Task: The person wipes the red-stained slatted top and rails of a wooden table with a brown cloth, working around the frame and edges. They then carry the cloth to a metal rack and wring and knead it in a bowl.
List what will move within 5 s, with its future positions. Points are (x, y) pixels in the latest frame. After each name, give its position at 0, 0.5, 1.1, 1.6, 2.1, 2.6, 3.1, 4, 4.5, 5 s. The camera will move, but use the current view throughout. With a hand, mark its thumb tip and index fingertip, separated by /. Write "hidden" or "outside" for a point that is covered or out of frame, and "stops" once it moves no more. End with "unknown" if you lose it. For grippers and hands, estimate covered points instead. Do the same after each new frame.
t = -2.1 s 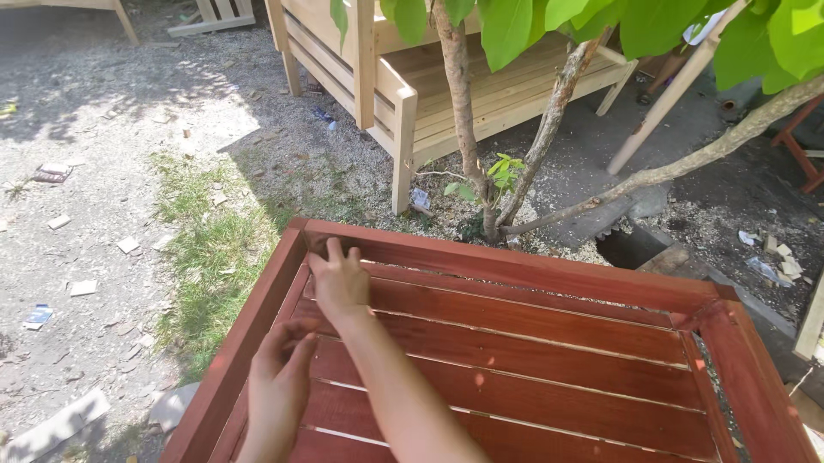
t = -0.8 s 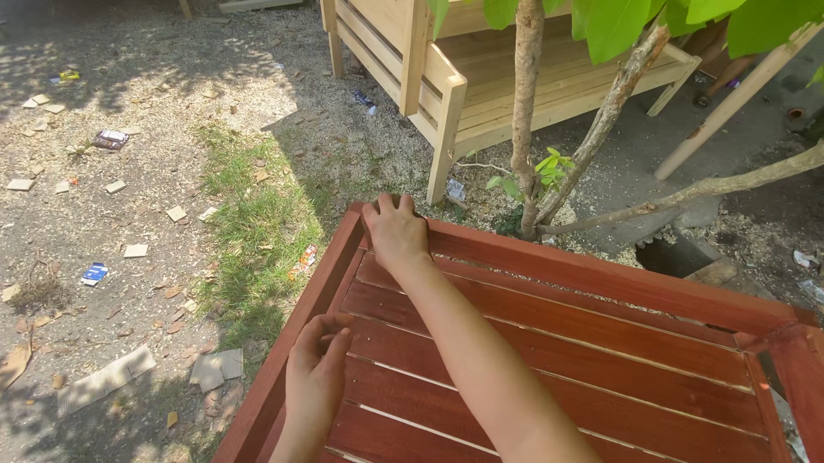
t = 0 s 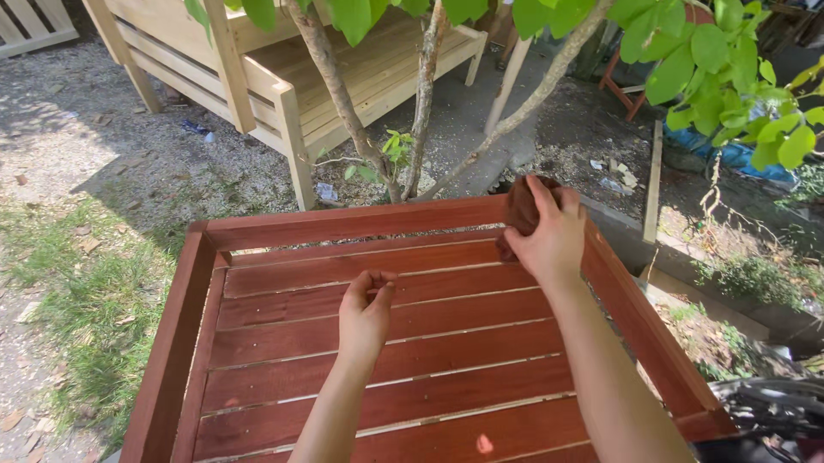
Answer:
brown cloth: (528, 210) (461, 363) (521, 405) (483, 335) (516, 302) (505, 267) (524, 258) (528, 262) (524, 261) (518, 264)
left hand: (388, 286)/(390, 281) (406, 339)/(409, 332) (506, 382)/(505, 372) (476, 310)/(485, 318) (505, 312)/(491, 287) (504, 267)/(493, 246) (520, 256)/(508, 240) (528, 260)/(513, 242) (525, 262)/(508, 242) (518, 265)/(498, 244)
right hand: (511, 228)/(532, 179) (449, 377)/(494, 337) (553, 414)/(549, 377) (515, 322)/(510, 323) (569, 281)/(558, 259) (502, 272)/(488, 279) (510, 262)/(498, 267) stops

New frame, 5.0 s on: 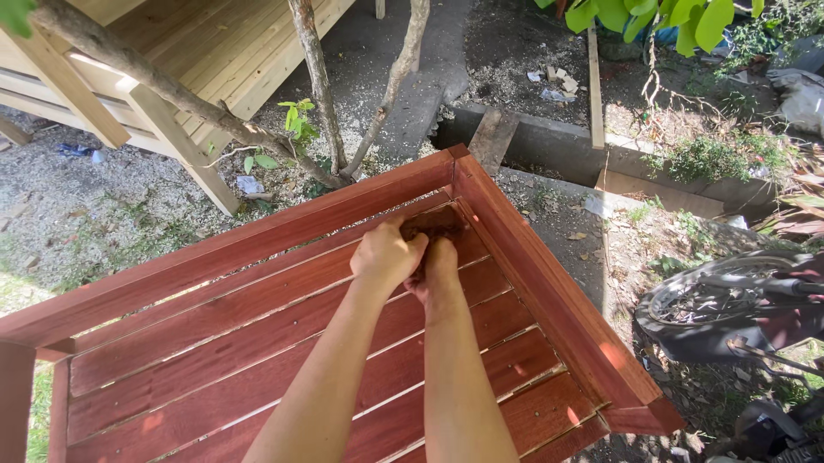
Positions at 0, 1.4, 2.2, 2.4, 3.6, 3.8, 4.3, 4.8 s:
brown cloth: (430, 230) (337, 296) (410, 211) (346, 234) (98, 369) (136, 358) (399, 256) (450, 228)
left hand: (424, 236)/(402, 214) (333, 329)/(323, 297) (245, 326)/(232, 311) (220, 331)/(205, 317) (24, 436)/(30, 420) (89, 417)/(85, 399) (263, 363)/(250, 342) (309, 363)/(294, 343)
right hand: (429, 234)/(418, 240) (340, 286)/(362, 256) (397, 233)/(413, 187) (338, 258)/(348, 212) (87, 423)/(63, 377) (129, 398)/(114, 365) (395, 280)/(403, 240) (444, 250)/(453, 212)

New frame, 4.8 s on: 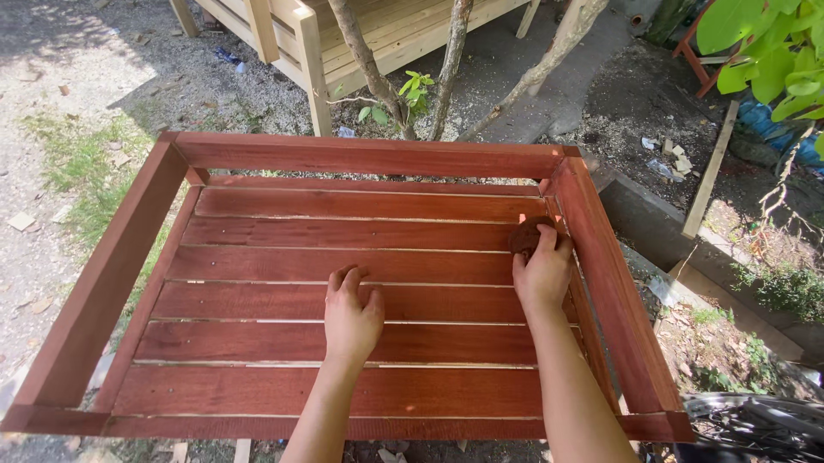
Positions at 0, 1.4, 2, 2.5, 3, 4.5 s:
brown cloth: (532, 237) (176, 301) (417, 356) (585, 375) (371, 354) (375, 154)
left hand: (370, 291)/(364, 270) (146, 373)/(145, 342) (353, 368)/(359, 344) (383, 390)/(390, 360) (346, 381)/(344, 341) (352, 177)/(347, 152)
right hand: (517, 254)/(541, 224) (164, 331)/(172, 294) (416, 390)/(406, 350) (562, 397)/(580, 360) (360, 387)/(361, 357) (371, 170)/(386, 139)

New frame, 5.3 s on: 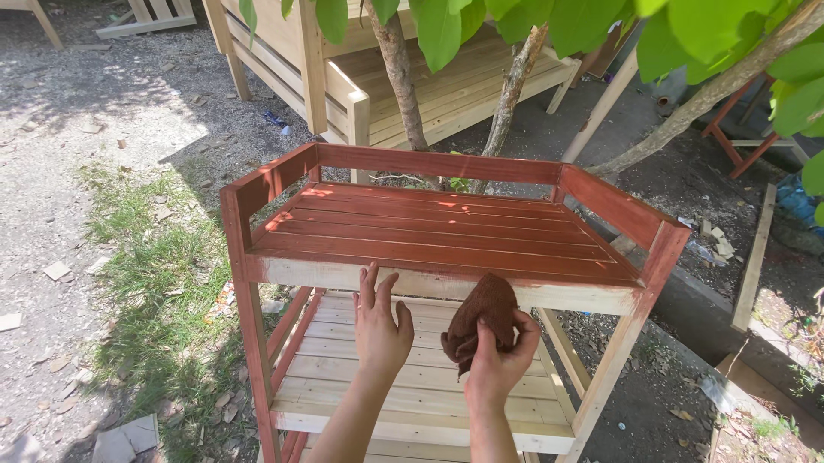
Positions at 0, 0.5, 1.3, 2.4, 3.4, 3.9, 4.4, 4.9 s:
brown cloth: (483, 320) (506, 286) (376, 299) (371, 293) (349, 297) (345, 286) (419, 316) (393, 315)
left hand: (399, 304)/(395, 276) (381, 311)/(381, 281) (247, 293)/(246, 265) (252, 269)/(262, 275) (256, 267)/(268, 272) (260, 268)/(269, 274) (207, 283)/(173, 246) (304, 307)/(313, 280)
right hand: (484, 320)/(511, 313) (475, 278)/(522, 276) (365, 308)/(374, 296) (352, 289)/(363, 282) (332, 297)/(343, 284) (322, 286)/(331, 274) (413, 311)/(423, 303) (386, 316)/(393, 307)

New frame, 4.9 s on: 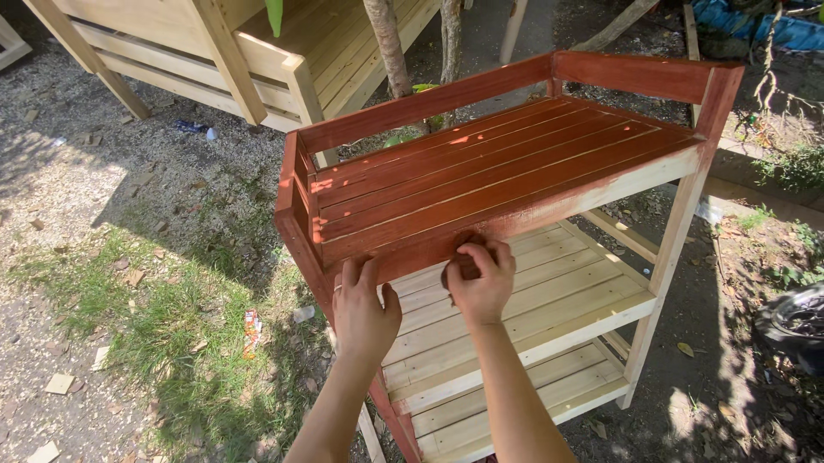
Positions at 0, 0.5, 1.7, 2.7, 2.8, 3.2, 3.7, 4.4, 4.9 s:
brown cloth: (465, 257) (408, 268) outside hidden hidden hidden hidden hidden outside
left hand: (384, 289)/(379, 259) (348, 307)/(346, 279) outside unknown
right hand: (457, 262)/(463, 250) (388, 283)/(396, 267) outside unknown

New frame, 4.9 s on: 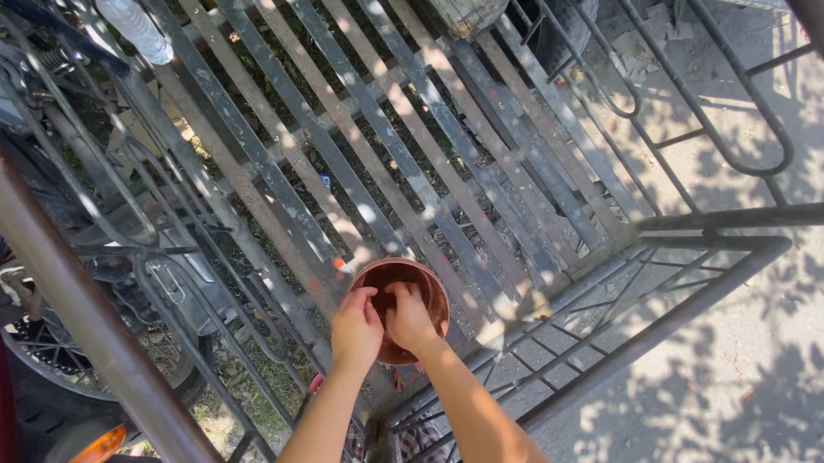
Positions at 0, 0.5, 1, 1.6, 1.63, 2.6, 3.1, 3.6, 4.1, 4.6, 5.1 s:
brown cloth: (389, 298) (393, 296) (401, 298) (410, 286) (411, 287) (409, 281) (407, 300) (417, 295) (428, 291) (417, 305) (409, 292)
left hand: (368, 306)/(372, 291) (370, 306)/(363, 271) (375, 301)/(367, 268) (373, 296)/(370, 263) (374, 297)/(371, 264) (371, 292)/(370, 259) (371, 308)/(367, 267) (427, 332)/(398, 260) (406, 309)/(382, 285) (413, 329)/(409, 297) (400, 299)/(397, 269)
right hand: (388, 312)/(390, 283) (381, 312)/(382, 278) (374, 310)/(387, 289) (387, 299)/(398, 275) (387, 299)/(398, 275) (394, 301)/(393, 296) (429, 296)/(422, 297) (440, 309)/(443, 296) (474, 277)/(472, 268) (420, 262)/(396, 274) (438, 273)/(410, 272)

